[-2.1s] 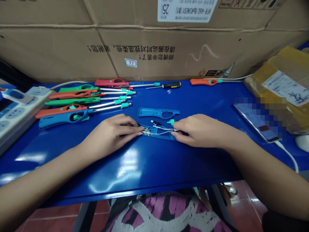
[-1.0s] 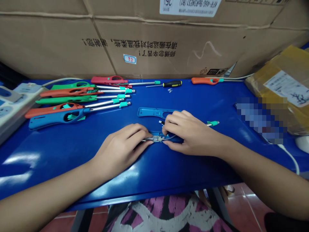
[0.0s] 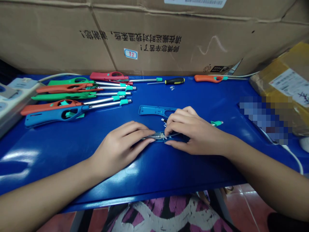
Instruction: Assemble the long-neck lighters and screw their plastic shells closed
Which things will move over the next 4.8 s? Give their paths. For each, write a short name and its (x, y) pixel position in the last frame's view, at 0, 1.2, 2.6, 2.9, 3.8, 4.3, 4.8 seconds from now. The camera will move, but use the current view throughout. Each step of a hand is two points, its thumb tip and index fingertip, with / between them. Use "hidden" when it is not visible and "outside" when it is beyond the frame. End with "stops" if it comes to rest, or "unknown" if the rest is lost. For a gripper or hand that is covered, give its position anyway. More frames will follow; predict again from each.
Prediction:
clear lighter fuel tank: (155, 136) (157, 138) (158, 137) (157, 136) (152, 145) (156, 153) (156, 153)
left hand: (152, 141)/(157, 134) (152, 143)/(158, 137) (153, 142)/(157, 133) (152, 141)/(157, 133) (155, 148)/(158, 142) (154, 143)/(161, 132) (154, 142)/(158, 130)
right hand: (168, 142)/(168, 138) (169, 137)/(169, 141) (169, 136)/(172, 140) (168, 137)/(169, 138) (170, 124)/(169, 123) (168, 127)/(167, 125) (171, 124)/(169, 124)

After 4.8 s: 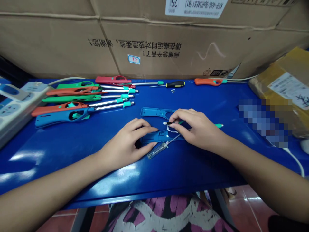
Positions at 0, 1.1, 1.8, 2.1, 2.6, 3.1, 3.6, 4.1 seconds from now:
open blue lighter shell half: (157, 137) (159, 136) (161, 133) (169, 136) (167, 135) (168, 135) (164, 133) (164, 133)
metal lighter neck with teal tip: (218, 126) (215, 123) (191, 129) (187, 131) (187, 132) (186, 131) (184, 129) (184, 129)
small black piezo igniter: (168, 124) (164, 131) (163, 130) hidden hidden hidden hidden hidden
left hand: (155, 142)/(160, 131) (153, 144)/(164, 134) (154, 139)/(162, 131) (180, 140)/(176, 132) (178, 135)/(179, 133) stops
right hand: (171, 125)/(170, 125) (173, 128)/(169, 125) (187, 132)/(189, 133) (186, 135)/(187, 135) (186, 135)/(186, 136) (185, 134)/(185, 135) (184, 132)/(180, 134) (185, 131)/(180, 132)

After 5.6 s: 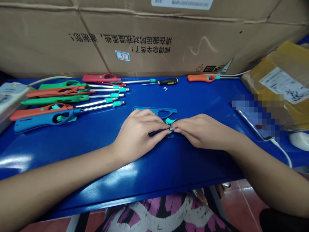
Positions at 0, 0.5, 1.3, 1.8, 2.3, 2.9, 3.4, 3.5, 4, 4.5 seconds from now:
left hand: (170, 132)/(170, 130) (169, 132)/(170, 130) (169, 133)/(169, 132) (170, 137)/(167, 135) (169, 134)/(165, 134) (169, 134)/(169, 133) stops
right hand: (178, 130)/(173, 131) (176, 133)/(173, 129) (176, 132)/(175, 132) (175, 134)/(179, 138) (171, 135)/(174, 136) (173, 131)/(175, 136) (173, 133)/(172, 135) (174, 132)/(171, 134) (175, 130)/(176, 132) (177, 131)/(179, 133)

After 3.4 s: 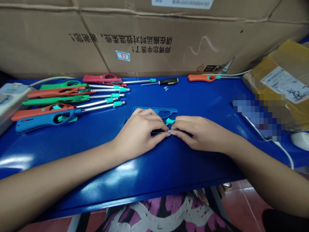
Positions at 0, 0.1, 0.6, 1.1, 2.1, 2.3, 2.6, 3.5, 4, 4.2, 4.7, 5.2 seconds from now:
open blue lighter shell half: (155, 132) (155, 132) (154, 131) (155, 132) (157, 133) (147, 134) (146, 135) (148, 135) (149, 136) (149, 136) (144, 137) (144, 137)
clear lighter fuel tank: hidden hidden hidden hidden (142, 144) (141, 144) (142, 150) (140, 138) (142, 139) (142, 140) (137, 140) (145, 136)
metal lighter neck with teal tip: (172, 131) (173, 131) (173, 131) (175, 131) (184, 130) stops
left hand: (169, 134)/(169, 134) (168, 134)/(168, 133) (170, 132)/(170, 133) (169, 136)/(169, 133) (156, 148)/(151, 140) (142, 153)/(141, 145) (141, 155)/(141, 150) (137, 141)/(144, 135) (136, 144)/(147, 139) (131, 149)/(144, 140) (114, 154)/(134, 147) (123, 153)/(133, 135)
right hand: (173, 133)/(173, 135) (174, 132)/(172, 133) (176, 130)/(177, 132) (177, 131)/(179, 132) (170, 131)/(176, 134) stops

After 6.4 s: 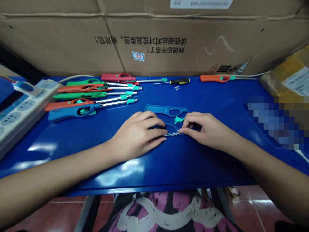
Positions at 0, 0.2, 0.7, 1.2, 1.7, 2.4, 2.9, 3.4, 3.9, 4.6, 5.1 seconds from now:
open blue lighter shell half: (169, 131) (169, 131) (167, 131) (167, 131) (167, 131) (167, 131) (167, 130) (166, 131) (168, 131) (155, 130) (157, 131)
teal plastic trigger: (179, 120) (179, 120) (179, 120) (179, 120) (179, 120) (179, 120) (179, 120) (179, 120) (178, 119) (168, 128) (168, 128)
left hand: (165, 138)/(168, 134) (166, 135)/(168, 135) (165, 132)/(168, 134) (165, 132)/(169, 134) (165, 133)/(168, 135) (160, 141)/(167, 135) (158, 140)/(166, 135) (160, 140)/(164, 136) (159, 139)/(166, 134) (165, 131)/(166, 130) (163, 134)/(162, 127)
right hand: (179, 129)/(184, 133) (179, 129)/(184, 133) (179, 129)/(185, 133) (180, 130)/(178, 131) (174, 133)/(173, 136) (172, 136)/(175, 139) (175, 136)/(172, 136) (176, 132)/(172, 132) (180, 122)/(179, 120) (169, 133)/(170, 129) (173, 129)/(168, 127)

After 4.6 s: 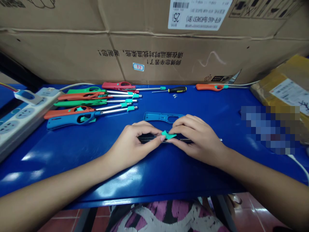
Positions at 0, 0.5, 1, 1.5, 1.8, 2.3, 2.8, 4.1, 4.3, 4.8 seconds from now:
open blue lighter shell half: (155, 137) (157, 138) (159, 138) (159, 139) (160, 139) (163, 140) stops
left hand: (165, 139)/(166, 137) (164, 142)/(162, 134) (155, 144)/(158, 136) (156, 144)/(159, 130) (156, 145)/(160, 134) (150, 145)/(163, 135) (150, 144)/(163, 139) (154, 144)/(165, 140) (155, 144)/(166, 139) (156, 143)/(166, 139)
right hand: (170, 140)/(170, 136) (173, 137)/(168, 134) (173, 138)/(175, 139) (173, 139)/(176, 142) (172, 138)/(176, 141) (175, 140)/(176, 144) (175, 138)/(178, 142) (179, 139)/(178, 143) stops

